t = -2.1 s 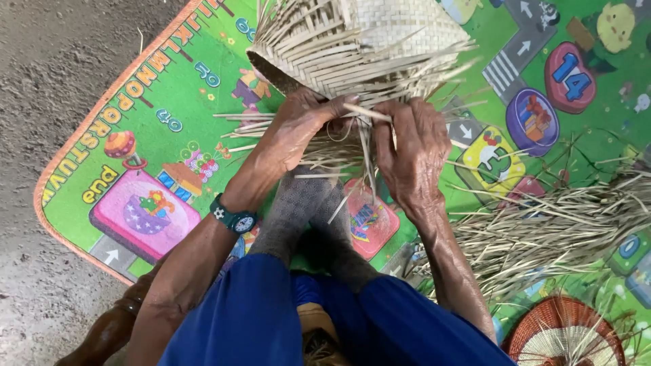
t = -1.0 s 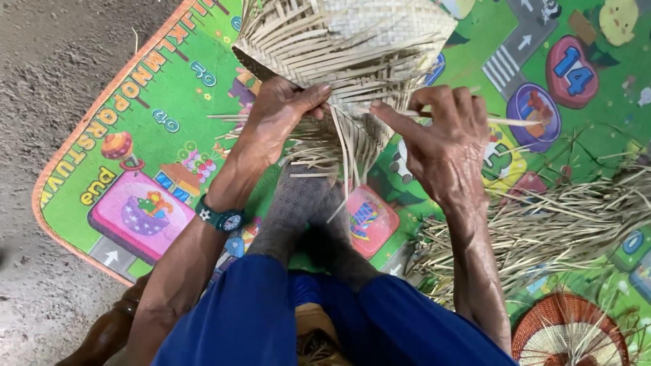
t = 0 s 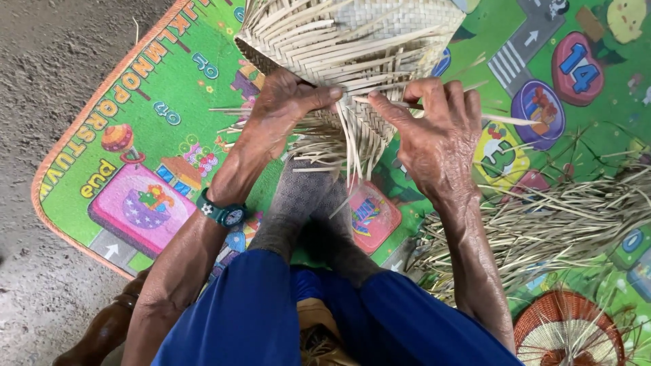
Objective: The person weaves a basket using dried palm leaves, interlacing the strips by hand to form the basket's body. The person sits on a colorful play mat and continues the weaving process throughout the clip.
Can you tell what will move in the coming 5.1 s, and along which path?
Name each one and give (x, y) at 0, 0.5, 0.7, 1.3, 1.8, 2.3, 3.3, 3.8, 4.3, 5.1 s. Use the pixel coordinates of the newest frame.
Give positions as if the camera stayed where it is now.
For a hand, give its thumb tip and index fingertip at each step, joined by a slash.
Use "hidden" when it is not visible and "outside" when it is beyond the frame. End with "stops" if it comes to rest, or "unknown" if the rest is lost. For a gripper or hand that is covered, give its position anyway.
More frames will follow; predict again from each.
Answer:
partly woven palm-leaf basket: (350, 56) (352, 52) (354, 52) (357, 44) (346, 40) (346, 47) (343, 53) (340, 55) (335, 55) (339, 60)
left hand: (344, 95)/(339, 95) (349, 94)/(353, 73) (351, 93)/(352, 89) (352, 81)/(334, 92) (321, 97)/(299, 77) (325, 66)/(331, 61) (336, 74)/(340, 79) (336, 82)/(336, 84) (335, 95)/(335, 99) (343, 96)/(344, 101)
right hand: (417, 99)/(370, 89) (411, 97)/(368, 86) (389, 94)/(376, 90) (380, 84)/(378, 91) (364, 75)/(358, 79) (363, 76)/(360, 78) (362, 73)/(365, 76) (367, 83)/(372, 65) (357, 99)/(355, 88) (351, 103)/(354, 95)

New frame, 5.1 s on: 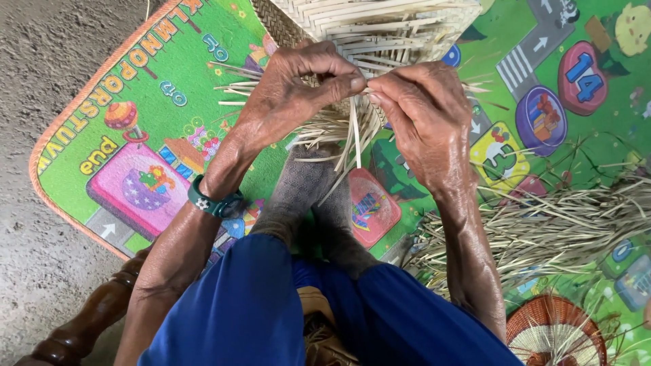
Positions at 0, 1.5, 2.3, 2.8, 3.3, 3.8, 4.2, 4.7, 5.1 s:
left hand: (363, 81)/(363, 87) (358, 86)/(363, 87) (313, 81)/(311, 87) (314, 87)/(316, 89) (327, 84)/(323, 90) (328, 84)/(321, 93) (327, 85)/(317, 96) (332, 86)/(322, 95) (344, 88)/(332, 94)
right hand: (371, 89)/(375, 80) (373, 81)/(377, 99) (393, 72)/(382, 80) (366, 86)/(378, 80) (363, 83)/(391, 81) (352, 87)/(407, 84) (351, 90)/(412, 85) (358, 91)/(414, 87) (369, 95)/(431, 97)

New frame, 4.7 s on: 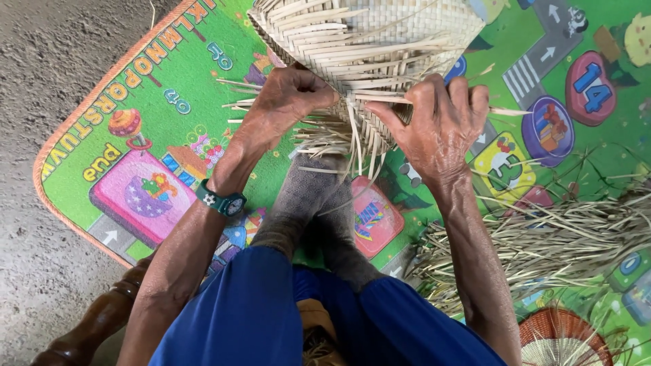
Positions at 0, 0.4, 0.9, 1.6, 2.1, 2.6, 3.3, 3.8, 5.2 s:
partly woven palm-leaf basket: (364, 59) (364, 55) (369, 55) (367, 55) (368, 56) (368, 55) (373, 53) (376, 51) (369, 57)
left hand: (336, 99)/(326, 108) (348, 100)/(335, 106) (337, 105)/(325, 110) (336, 90)/(335, 89) (353, 101)/(345, 102) (357, 93)/(357, 94) (372, 99)/(372, 99) (374, 98)/(375, 100) (362, 82)/(365, 100)
right hand: (361, 104)/(418, 101) (373, 108)/(435, 112) (378, 107)/(429, 104) (376, 103)/(426, 103) (377, 104)/(426, 105) (403, 120)/(408, 112) (391, 100)/(397, 93) (395, 96)/(396, 96) (468, 96)/(476, 93)

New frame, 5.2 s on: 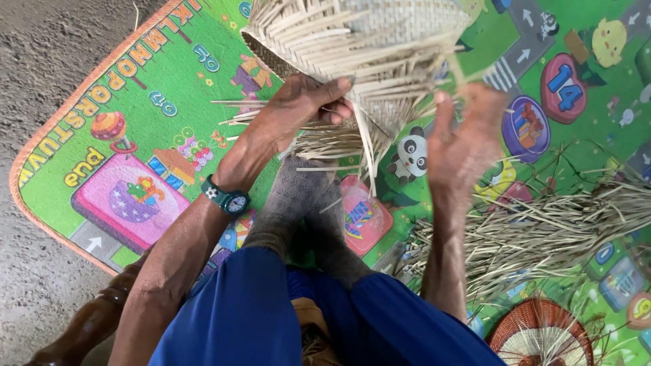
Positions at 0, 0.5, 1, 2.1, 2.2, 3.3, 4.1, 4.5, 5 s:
partly woven palm-leaf basket: (356, 59) (353, 59) (350, 59) (348, 63) (349, 60) (458, 77) (479, 68) (487, 69) (482, 55)
left hand: (350, 84)/(353, 101) (340, 85)/(334, 100) (348, 102)/(348, 94) (341, 92)/(335, 99) (343, 88)/(338, 90) (429, 98)/(411, 83) (439, 71)/(421, 74) (455, 68)/(433, 73) (448, 39)/(427, 63)
right hand: (451, 96)/(458, 93) (435, 102)/(387, 95) (420, 97)/(384, 93) (396, 101)/(360, 93) (398, 105)/(361, 89) (604, 186)/(624, 173) (452, 105)/(467, 86) (456, 100)/(456, 94) (462, 101)/(469, 88)

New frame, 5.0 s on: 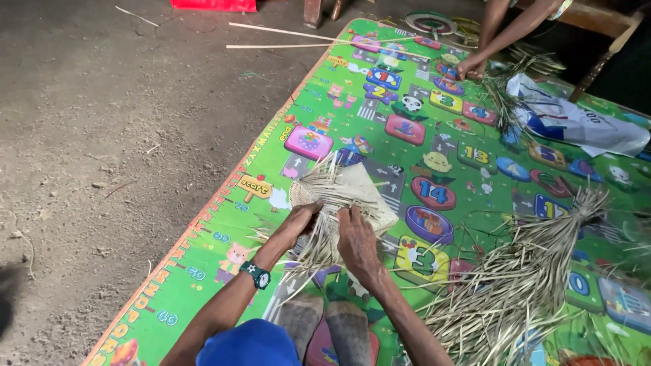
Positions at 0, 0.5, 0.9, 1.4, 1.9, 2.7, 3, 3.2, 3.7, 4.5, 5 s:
left hand: (322, 204)/(321, 219) (309, 209)/(318, 219) (311, 224)/(314, 210) (315, 216)/(315, 212) (319, 228)/(320, 227) (319, 238)/(324, 237) (315, 238)/(316, 238) (315, 240)/(315, 239) (316, 239)/(315, 239) (322, 242)/(323, 238) (323, 239)/(324, 238)
right hand: (343, 227)/(341, 219) (337, 227)/(337, 224) (333, 226)/(333, 224) (331, 231)/(330, 229) (324, 223)/(315, 220) (324, 238)/(323, 244) (321, 238)/(320, 236) (322, 235)/(323, 236) (324, 236)/(323, 236) (328, 238)/(327, 240) (328, 237)/(329, 239)

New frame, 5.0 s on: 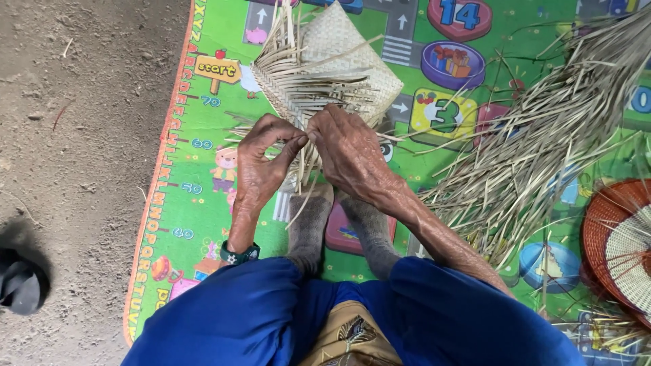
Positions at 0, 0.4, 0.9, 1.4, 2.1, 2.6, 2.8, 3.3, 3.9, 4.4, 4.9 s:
partly woven palm-leaf basket: (325, 77) (323, 75) (318, 75) (318, 75) (318, 90) stops
left hand: (306, 137)/(306, 136) (300, 128)/(297, 129) (292, 127)/(292, 127) (275, 123)/(279, 126) (271, 132)/(273, 135) (276, 126)/(272, 133) (284, 127)/(274, 131) (283, 121)/(279, 127) (287, 121)/(277, 130) stops
right hand: (312, 133)/(314, 135) (310, 132)/(309, 130) (308, 119)/(303, 124) (305, 125)/(306, 115) (340, 133)/(338, 134) (321, 139)/(336, 134) (318, 136)/(340, 133) (318, 134)/(347, 128) stops

